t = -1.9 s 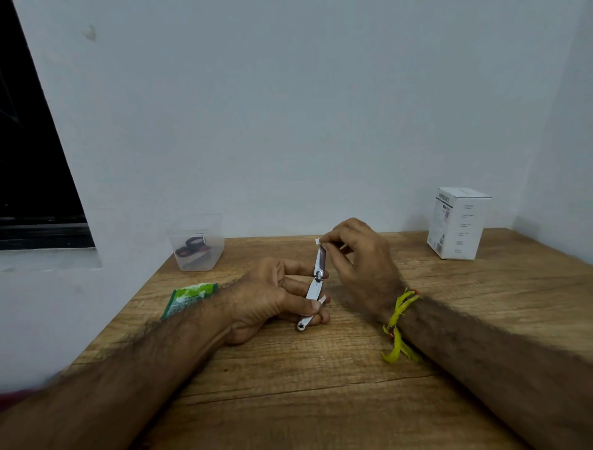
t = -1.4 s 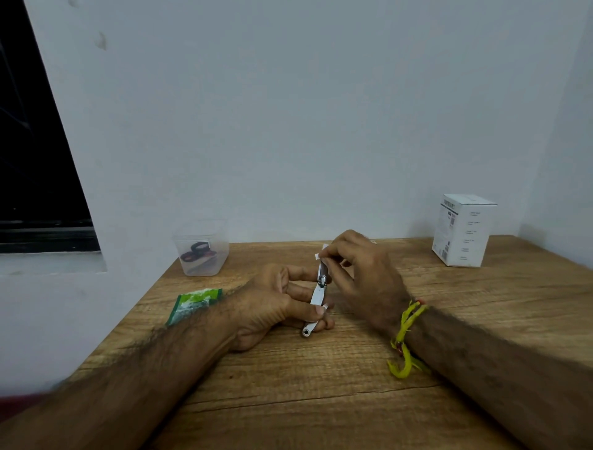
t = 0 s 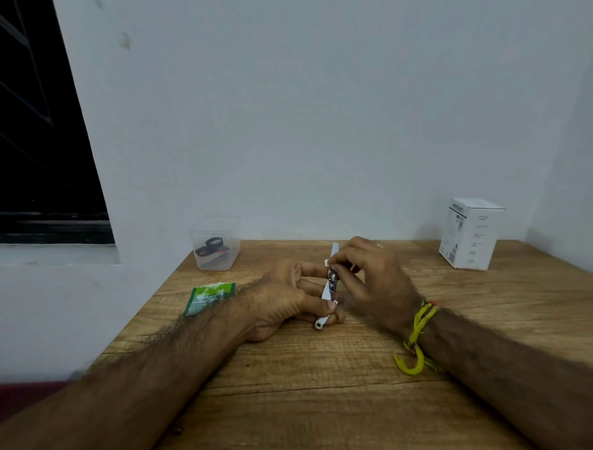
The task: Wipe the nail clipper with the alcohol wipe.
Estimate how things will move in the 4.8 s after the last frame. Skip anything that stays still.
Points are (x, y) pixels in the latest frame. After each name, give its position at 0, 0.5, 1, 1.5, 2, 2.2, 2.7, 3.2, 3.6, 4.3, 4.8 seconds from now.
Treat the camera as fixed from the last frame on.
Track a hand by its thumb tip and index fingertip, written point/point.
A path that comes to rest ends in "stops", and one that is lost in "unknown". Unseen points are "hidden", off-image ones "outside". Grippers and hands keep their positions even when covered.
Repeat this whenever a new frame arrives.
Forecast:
silver nail clipper: (329, 288) (329, 287) (327, 288) (328, 286) (332, 287) (332, 287) (309, 265) (296, 254) (304, 265) (267, 254) (307, 270)
small white alcohol wipe: (327, 263) (328, 267) (327, 274) (325, 270) (338, 246) (341, 241) (319, 267) (320, 267) (315, 266) (314, 276) (311, 263)
left hand: (335, 314)/(341, 281) (336, 312)/(340, 278) (333, 312)/(338, 274) (333, 312)/(338, 271) (333, 314)/(341, 273) (333, 314)/(339, 273) (313, 271)/(311, 256) (298, 252)/(293, 252) (304, 254)/(298, 258) (255, 242)/(256, 248) (301, 244)/(302, 255)
right hand: (338, 263)/(334, 265) (339, 267)/(334, 267) (339, 272)/(332, 274) (342, 273)/(333, 270) (346, 251)/(341, 251) (351, 244)/(345, 245) (327, 267)/(323, 268) (324, 269)/(320, 268) (320, 265)/(316, 264) (319, 278)/(314, 278) (323, 263)/(317, 264)

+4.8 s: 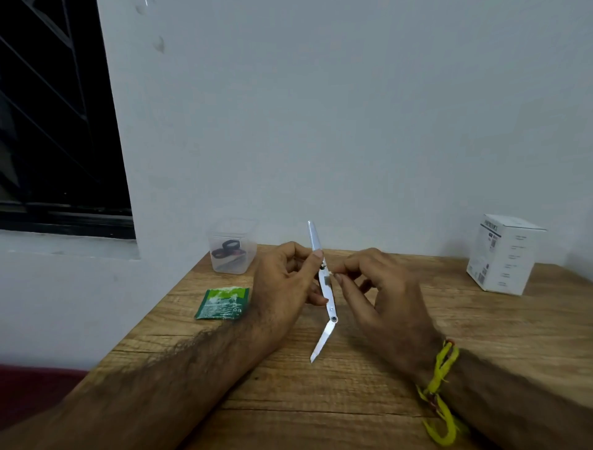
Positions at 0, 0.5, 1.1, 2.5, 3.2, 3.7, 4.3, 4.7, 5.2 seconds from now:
silver nail clipper: (324, 281) (329, 289) (332, 292) (326, 289) (330, 292) (327, 288) (324, 285) stops
small white alcohol wipe: (329, 274) (325, 281) (328, 282) (322, 296) (329, 297) (326, 296) (322, 301) (325, 304) (322, 307)
left hand: (319, 253)/(319, 265) (324, 261)/(325, 274) (325, 264)/(324, 276) (323, 264)/(321, 275) (328, 271)/(332, 286) (324, 266)/(326, 279) (324, 267)/(326, 278) (319, 263)/(321, 273) (314, 259)/(317, 269)
right hand: (342, 275)/(336, 275) (337, 282)/(329, 281) (338, 284)/(330, 285) (334, 294)/(329, 294) (339, 297)/(331, 295) (336, 297)/(330, 295) (334, 306)/(329, 306) (333, 308)/(326, 307) (332, 308)/(325, 307)

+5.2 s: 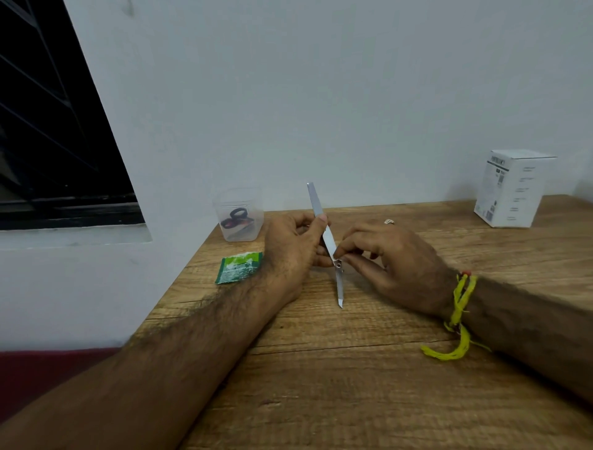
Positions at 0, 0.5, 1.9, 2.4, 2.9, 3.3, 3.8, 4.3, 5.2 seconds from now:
silver nail clipper: (329, 239) (333, 243) (327, 240) (327, 240) (328, 242) (328, 241) (324, 237) (321, 236) (316, 219)
small white alcohol wipe: (335, 259) (336, 256) (336, 268) (339, 268) (339, 275) (345, 274) (351, 282) (354, 279) (365, 238)
left hand: (321, 216)/(325, 226) (335, 224)/(334, 229) (328, 221)/(323, 225) (329, 222)/(325, 226) (329, 221)/(324, 224) (328, 218)/(322, 219) (326, 216)/(322, 215) (319, 214)/(316, 214) (319, 206)/(314, 202)
right hand: (344, 259)/(337, 259) (346, 257)/(340, 257) (344, 267)/(342, 268) (349, 269)/(347, 270) (350, 273)/(344, 274) (354, 275)/(347, 275) (358, 281)/(351, 283) (361, 278)/(354, 279) (367, 236)/(364, 233)

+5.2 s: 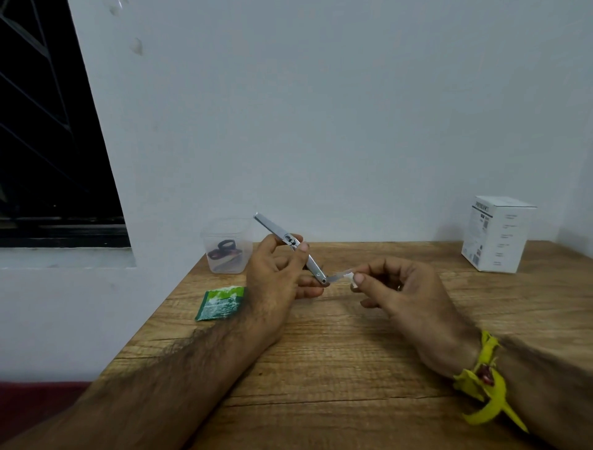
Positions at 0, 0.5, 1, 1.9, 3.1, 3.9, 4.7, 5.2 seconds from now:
silver nail clipper: (305, 256) (294, 258) (345, 288) (354, 294) (351, 297) (351, 295) (353, 298) (345, 290)
small white alcohol wipe: (352, 279) (325, 308) (376, 246) (344, 264) (342, 272) (347, 276) (346, 286) (349, 292)
left hand: (308, 243)/(304, 238) (283, 243)/(293, 248) (346, 269)/(363, 258) (348, 269)/(363, 272) (347, 271)/(359, 274) (345, 269)/(357, 273) (347, 270)/(357, 275) (340, 268)/(352, 271)
right hand: (354, 277)/(351, 274) (332, 308)/(326, 307) (383, 248)/(381, 248) (357, 268)/(349, 262) (356, 274)/(350, 269) (358, 281)/(351, 276) (355, 287)/(349, 281) (358, 295)/(350, 290)

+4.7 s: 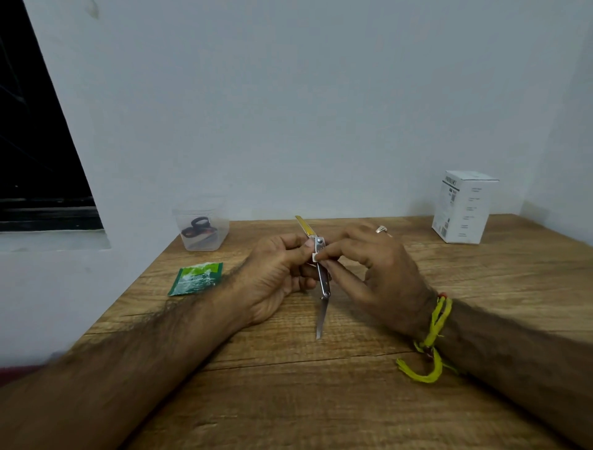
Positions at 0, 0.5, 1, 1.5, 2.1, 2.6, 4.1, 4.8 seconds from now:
silver nail clipper: (322, 269) (316, 262) (315, 259) (311, 258) (306, 254) (304, 248) (298, 243) (291, 240)
small white alcohol wipe: (315, 258) (318, 263) (316, 268) (314, 273) (311, 275) (309, 278) (315, 274) (322, 275)
left hand: (317, 243)/(327, 248) (310, 241)/(323, 244) (311, 239)/(322, 244) (308, 237)/(321, 241) (302, 233)/(315, 236) (294, 227)/(305, 229) (287, 223)/(298, 224) (278, 222)/(291, 223)
right hand: (324, 258)/(319, 253) (326, 265)/(319, 261) (326, 269)/(320, 263) (323, 275)/(316, 273) (323, 279)/(315, 276) (321, 283)/(313, 279) (327, 280)/(319, 277) (331, 282)/(321, 279)

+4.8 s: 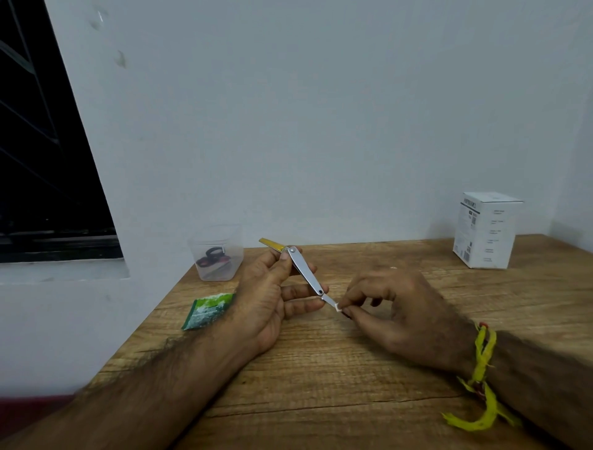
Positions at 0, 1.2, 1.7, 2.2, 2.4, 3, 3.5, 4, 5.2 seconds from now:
small white alcohol wipe: (338, 308) (346, 320) (329, 310) (338, 309) (343, 309) (337, 305) (339, 298) (362, 256) (321, 313)
left hand: (292, 251)/(304, 253) (296, 252)/(304, 252) (304, 253)/(312, 256) (300, 255)/(308, 258) (294, 254)/(304, 259) (285, 242)/(288, 254) (288, 247)/(284, 248) (289, 246)/(280, 254) (308, 268)/(298, 273)
right hand: (348, 316)/(337, 313) (355, 322)/(347, 323) (342, 312)/(330, 312) (346, 311)/(337, 311) (348, 312)/(340, 311) (338, 305)/(333, 304) (337, 295)/(333, 296) (363, 258)/(356, 257) (322, 307)/(317, 313)

